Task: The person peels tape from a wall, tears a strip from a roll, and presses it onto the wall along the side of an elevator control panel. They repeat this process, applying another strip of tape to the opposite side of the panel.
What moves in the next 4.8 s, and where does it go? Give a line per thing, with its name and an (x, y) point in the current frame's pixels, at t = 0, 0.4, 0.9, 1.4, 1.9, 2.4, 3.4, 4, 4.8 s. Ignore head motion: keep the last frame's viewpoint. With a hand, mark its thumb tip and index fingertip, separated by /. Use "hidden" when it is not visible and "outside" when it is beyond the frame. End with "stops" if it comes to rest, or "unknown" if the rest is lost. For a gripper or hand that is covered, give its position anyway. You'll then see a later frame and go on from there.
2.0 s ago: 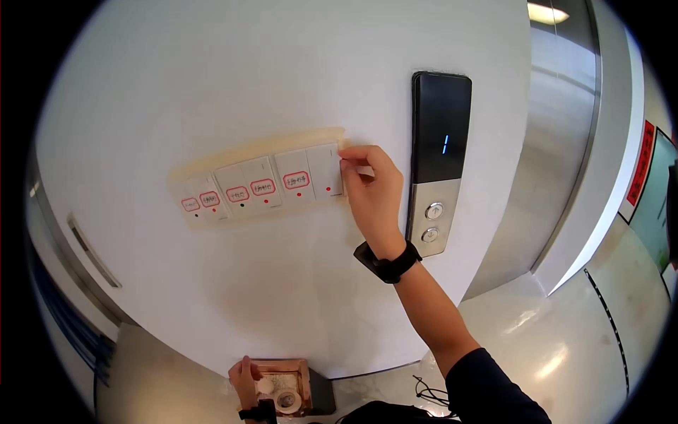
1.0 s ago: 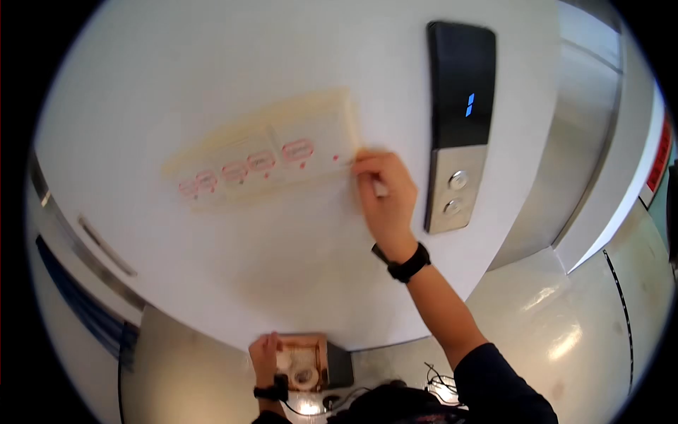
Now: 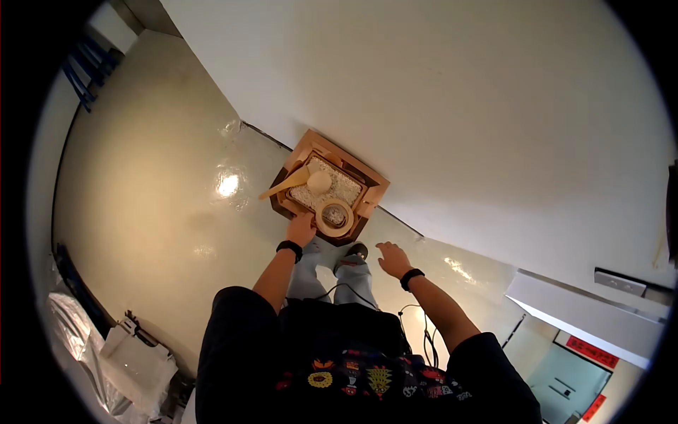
roll of masking tape: (335, 217) (334, 215) (326, 216) (349, 225) (364, 254) (411, 262) (424, 260) (410, 245) (495, 238)
strip of masking tape: hidden hidden hidden hidden hidden hidden (369, 279) (334, 281) (378, 215)
left hand: (314, 225)/(310, 220) (313, 226)/(312, 222) (307, 235)/(305, 230) (335, 233)/(329, 225) (351, 246)/(342, 244) (404, 285)/(392, 292) (256, 304)/(245, 318) (161, 341)/(171, 339) (264, 176)/(256, 180)
right hand: (380, 260)/(378, 247) (331, 234)/(330, 226) (330, 242)/(329, 236) (347, 245)/(347, 231) (373, 275)/(372, 263) (404, 275)/(413, 264) (440, 277)/(431, 274) (429, 259)/(438, 254) (475, 266)/(489, 257)

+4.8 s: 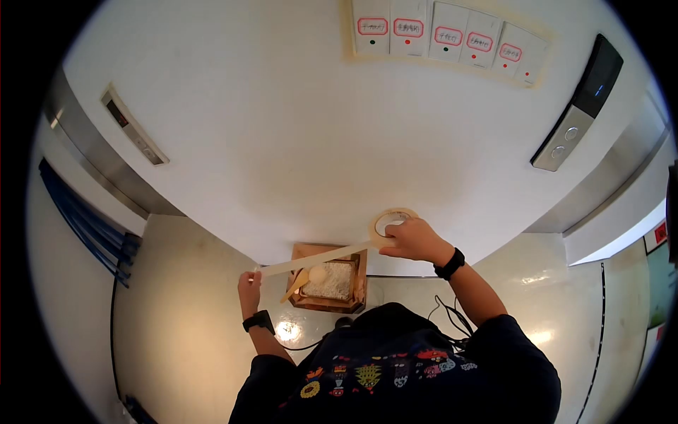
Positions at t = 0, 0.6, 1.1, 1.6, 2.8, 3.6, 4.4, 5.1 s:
roll of masking tape: (394, 226) (389, 215) (394, 224) (395, 219) (372, 222) (351, 227) (344, 284) (343, 290)
strip of masking tape: (315, 260) hidden hidden hidden hidden (323, 269) (228, 312) (316, 252)
left hand: (258, 272)/(256, 277) (367, 243)/(360, 229) (375, 247)/(367, 248) (357, 240)/(343, 234) (355, 247)/(349, 250) (317, 241)/(322, 250) (233, 311)/(226, 307) (316, 257)/(315, 251)
right hand: (384, 251)/(394, 240) (381, 249)/(389, 234) (383, 246)/(396, 235) (380, 246)/(394, 232) (361, 250)/(374, 241) (350, 247)/(355, 233) (335, 297)/(340, 293) (325, 237)/(323, 230)

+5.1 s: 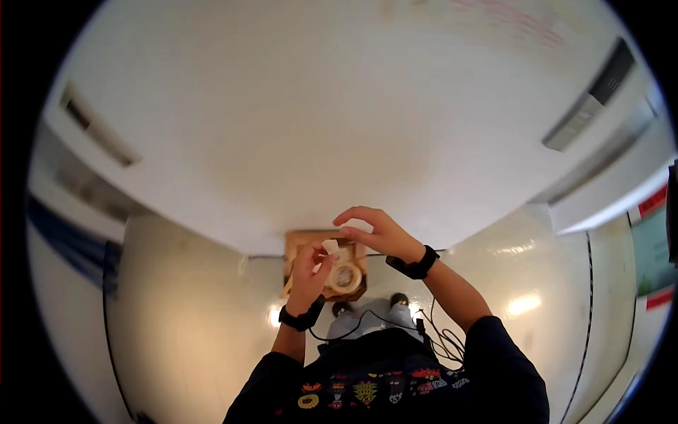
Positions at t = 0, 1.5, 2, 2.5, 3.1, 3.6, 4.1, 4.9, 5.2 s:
strip of masking tape: (329, 250) (597, 163) (594, 95) (593, 89) (591, 87) (593, 86) (593, 84) (594, 93) (592, 88)
left hand: (330, 256)/(328, 249) (545, 208)/(543, 203) (544, 154)/(540, 153) (547, 151)/(541, 149) (550, 148)/(542, 147) (548, 147)/(541, 146) (551, 151)/(543, 150) (546, 155)/(543, 161) (547, 150)/(542, 155)
right hand: (344, 233)/(339, 225) (644, 133)/(640, 136) (634, 66)/(635, 68) unknown

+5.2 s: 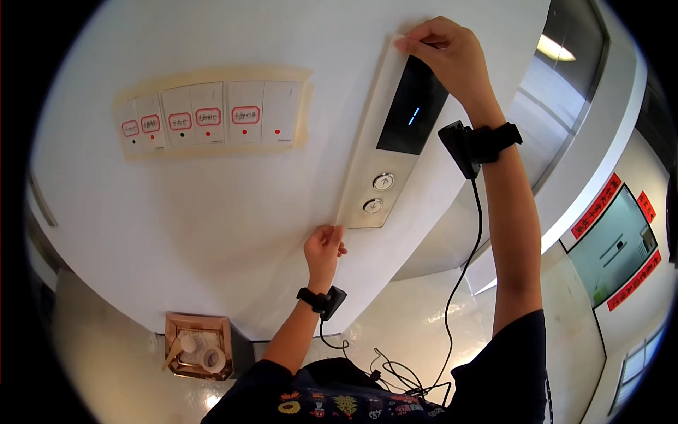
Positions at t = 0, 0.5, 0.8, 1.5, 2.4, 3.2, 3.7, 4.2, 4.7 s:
strip of masking tape: (367, 135) (366, 133) (365, 133) (364, 134) (365, 136) (370, 127) (390, 127) (369, 122) (354, 140)
left hand: (341, 228)/(340, 234) (343, 227)/(341, 233) (342, 226)/(341, 232) (341, 226)/(339, 233) (339, 236)/(334, 247) (317, 257)/(313, 265) (318, 261)/(315, 268) (326, 258)/(322, 264) (321, 265)/(317, 269)
right hand: (402, 44)/(410, 44) (403, 42)/(411, 39) (403, 43)/(409, 40) (401, 42)/(409, 42) (407, 38)/(422, 25) (367, 127)/(407, 82) (362, 194)/(389, 157) (398, 144)/(396, 113) (406, 68)/(404, 64)

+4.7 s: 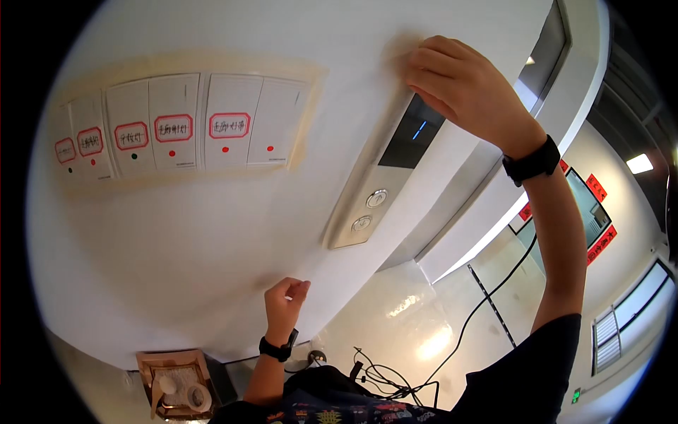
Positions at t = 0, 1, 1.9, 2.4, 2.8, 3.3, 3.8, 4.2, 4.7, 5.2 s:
strip of masking tape: (366, 157) (385, 143) (397, 133) (393, 135) (393, 126) (382, 140) (371, 155) (363, 165) stops
left hand: (308, 283)/(303, 288) (293, 288)/(289, 294) (300, 280)/(297, 286) (355, 247)/(349, 218) (386, 208)/(371, 175) (451, 75)/(447, 52) (342, 182)/(333, 142) (189, 346)/(188, 340) (201, 411)/(200, 410) (199, 408)/(199, 409)
right hand: (425, 85)/(426, 81) (363, 210)/(358, 206) (353, 247)/(342, 244) (373, 272)/(371, 266) (410, 275)/(409, 270) (413, 277)/(412, 274) (380, 282)/(377, 278) (316, 305)/(314, 305) unknown

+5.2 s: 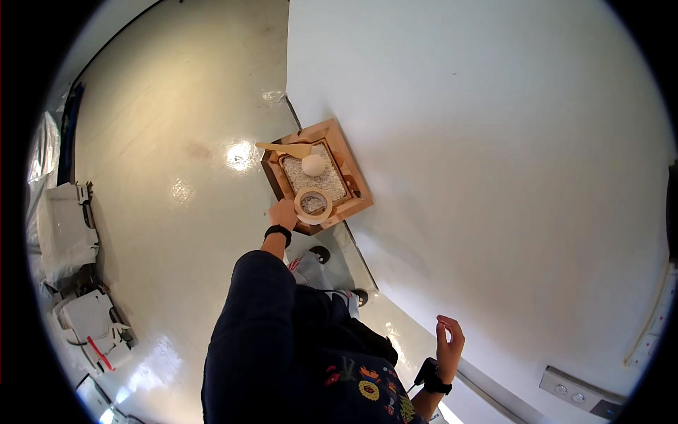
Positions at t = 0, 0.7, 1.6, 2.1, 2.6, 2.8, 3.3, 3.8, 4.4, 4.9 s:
roll of masking tape: (312, 205) (311, 196) (447, 306) (467, 331) (463, 342) (455, 331) (450, 329) (457, 328) (490, 364) (490, 381)
left hand: (292, 209)/(290, 208) (323, 195)/(318, 195) (448, 289)/(441, 284) (470, 325)/(461, 325) (487, 295)/(467, 288) (493, 289)/(468, 284) (475, 184)/(445, 186) (404, 166)/(383, 168) (421, 201)/(406, 197) (457, 240)/(450, 221)

